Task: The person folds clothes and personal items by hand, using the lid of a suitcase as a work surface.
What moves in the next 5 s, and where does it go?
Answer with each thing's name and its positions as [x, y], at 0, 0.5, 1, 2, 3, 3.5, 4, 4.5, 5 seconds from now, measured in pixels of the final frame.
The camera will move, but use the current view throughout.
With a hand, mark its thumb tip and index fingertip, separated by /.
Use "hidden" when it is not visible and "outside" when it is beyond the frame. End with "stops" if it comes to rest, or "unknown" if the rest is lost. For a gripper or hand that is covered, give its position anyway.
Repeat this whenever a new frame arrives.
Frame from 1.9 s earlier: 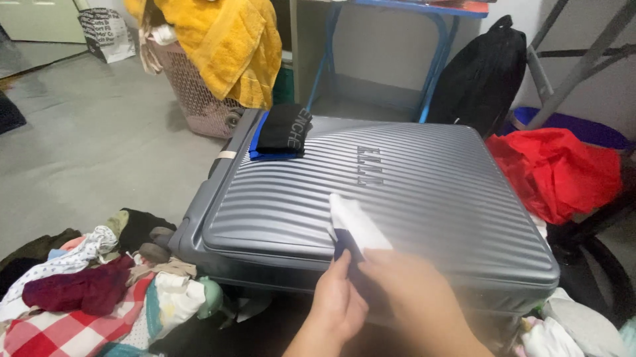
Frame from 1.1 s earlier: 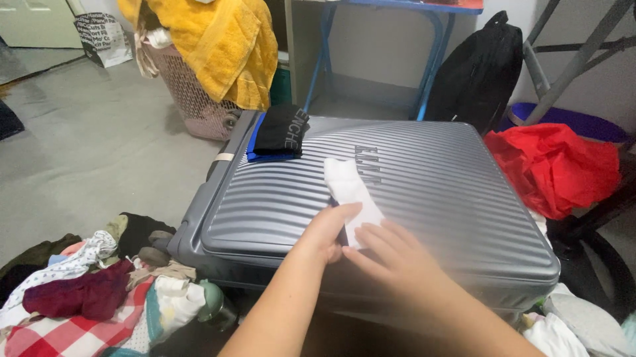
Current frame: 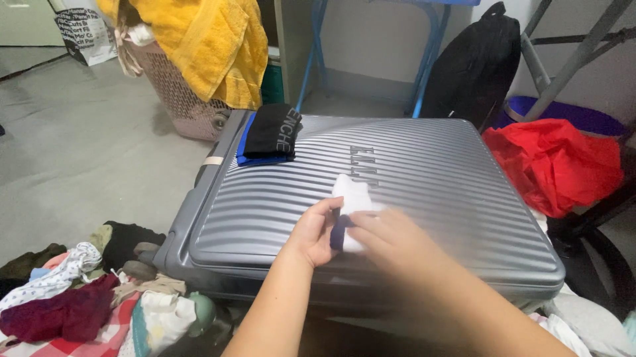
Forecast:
white socks with navy toes: [352, 210] [358, 210] [359, 213] [358, 225] [356, 252] [334, 255] [317, 264] [364, 238] [627, 278]
left hand: [338, 198]/[356, 200] [346, 214]/[338, 193] [345, 236]/[343, 221] [347, 230]/[343, 234] [324, 213]/[332, 214] [310, 217]/[317, 215] [315, 223]/[321, 226] [364, 240]/[350, 217] [516, 338]/[519, 299]
right hand: [368, 254]/[354, 231] [373, 208]/[371, 200] [373, 221]/[382, 212] [360, 242]/[370, 214] [361, 229]/[350, 224] [344, 245]/[339, 241] [334, 241]/[320, 240] [376, 241]/[381, 217] outside

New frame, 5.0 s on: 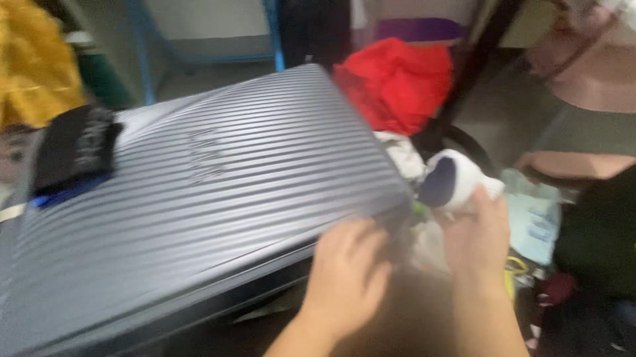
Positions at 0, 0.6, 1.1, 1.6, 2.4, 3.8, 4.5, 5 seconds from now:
white socks with navy toes: [453, 182] [496, 215] [443, 238] hidden hidden hidden hidden hidden
maroon boxer briefs: outside outside outside outside outside [181, 161] [222, 194] [164, 98]
left hand: [384, 271]/[377, 235] [437, 281]/[441, 250] [266, 228]/[250, 195] outside [88, 331]/[44, 317] outside [164, 190]/[139, 157] [145, 154]/[143, 139]
right hand: [474, 197]/[473, 182] [494, 223]/[521, 225] [284, 200]/[279, 174] [128, 266]/[131, 229] [85, 267]/[94, 258] [316, 62]/[308, 33] [225, 97]/[207, 70] [270, 114]/[261, 106]

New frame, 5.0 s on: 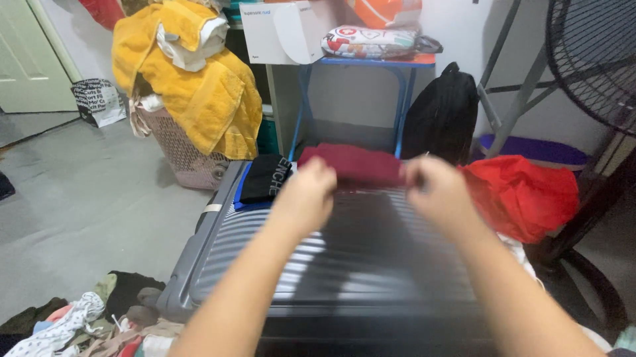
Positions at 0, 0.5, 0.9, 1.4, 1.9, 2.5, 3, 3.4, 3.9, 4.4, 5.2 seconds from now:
maroon boxer briefs: [356, 167] [355, 264] [375, 254] [357, 235] [350, 236] [285, 207] [268, 176] [263, 179] stops
white dotted underwear: [60, 329] [60, 329] [60, 329] [60, 329] [60, 329] [60, 329] [60, 329] [60, 329] [76, 329] [150, 252] [315, 274]
white camisole: hidden hidden hidden hidden hidden hidden hidden hidden hidden [154, 305] outside
left hand: [326, 196]/[329, 187] [311, 240]/[297, 252] [345, 233]/[349, 227] [334, 226]/[339, 223] [336, 241]/[310, 231] [275, 191]/[279, 189] [264, 184]/[252, 172] [187, 250]/[173, 243] [65, 354]/[36, 342] [118, 273]/[125, 262] [302, 226]/[304, 207]
right hand: [413, 190]/[410, 183] [389, 308]/[369, 281] [380, 309]/[365, 290] [362, 213]/[363, 200] [365, 240]/[376, 221] [365, 242]/[369, 228] [365, 253]/[373, 234] [342, 264]/[347, 236] [321, 273]/[325, 242] [297, 263]/[297, 238] [329, 236]/[323, 206]

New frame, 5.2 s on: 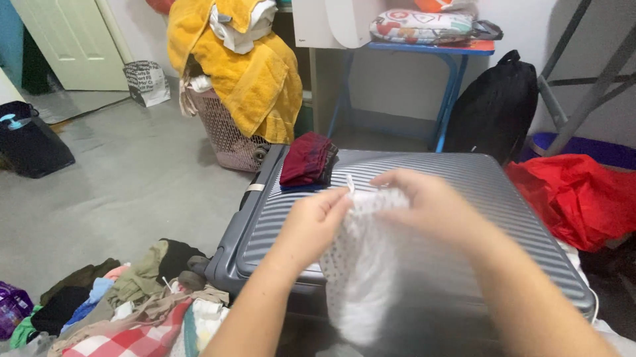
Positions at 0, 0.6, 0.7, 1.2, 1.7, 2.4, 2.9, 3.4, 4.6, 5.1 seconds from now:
white dotted underwear: [363, 253] [367, 238] [394, 247] [404, 161] [385, 249] [380, 227] [493, 234] outside outside outside
white camisole: [343, 351] [343, 351] [343, 351] [343, 351] [343, 351] [343, 351] [343, 351] [343, 351] outside [362, 282]
left hand: [351, 205]/[352, 186] [406, 198]/[405, 174] [422, 229]/[429, 198] [372, 225]/[395, 238] [349, 217]/[344, 211] [359, 234]/[342, 218] [401, 245]/[383, 224] [406, 253]/[391, 233] outside/[351, 341] [333, 279]/[361, 270]
right hand: [380, 215]/[373, 185] [406, 155]/[402, 169] [400, 172]/[396, 181] [422, 191]/[402, 173] [414, 299]/[392, 280] [366, 259]/[371, 218] [513, 231]/[491, 221] outside/[587, 345] [379, 295]/[372, 267] [372, 275]/[367, 251]

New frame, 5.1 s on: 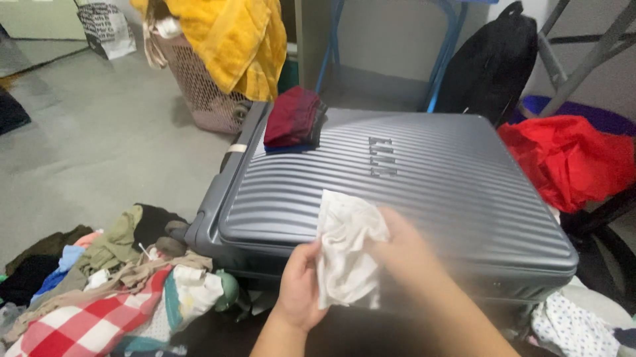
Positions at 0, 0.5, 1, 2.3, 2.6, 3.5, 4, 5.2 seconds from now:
white camisole: [350, 248] [381, 236] [381, 221] [363, 222] [353, 216] [277, 134] [390, 208] [404, 205]
left hand: [320, 245]/[350, 236] [344, 195]/[367, 198] [352, 186]/[362, 186] [355, 133]/[355, 135] [354, 150]/[340, 134] [186, 80]/[173, 61] [444, 273]/[452, 259] [301, 208]/[306, 203]
right hand: [361, 241]/[356, 217] [416, 214]/[405, 189] [392, 205]/[407, 207] [388, 140]/[380, 137] [379, 146]/[379, 140] [381, 49]/[376, 42] [446, 132]/[437, 130] [381, 276]/[380, 259]

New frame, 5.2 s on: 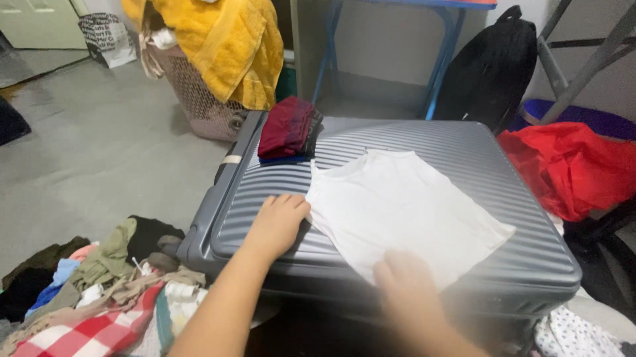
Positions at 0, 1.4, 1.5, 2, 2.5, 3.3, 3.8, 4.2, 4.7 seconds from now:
white camisole: [402, 216] [382, 232] [379, 230] [366, 221] [361, 222] [357, 203] [365, 210] stops
left hand: [298, 219]/[304, 214] [359, 174]/[352, 157] [376, 198]/[361, 174] [340, 246]/[335, 234] [332, 296]/[332, 287] [303, 220]/[305, 206] [318, 177]/[318, 164] [313, 180]/[313, 172] [323, 175]/[329, 157]
right hand: [381, 289]/[379, 271] [399, 175]/[403, 156] [389, 194]/[388, 171] [428, 237]/[435, 229] [454, 290]/[444, 275] [420, 200]/[425, 182] [405, 166]/[415, 162] [406, 170]/[407, 158] [413, 181]/[403, 168]

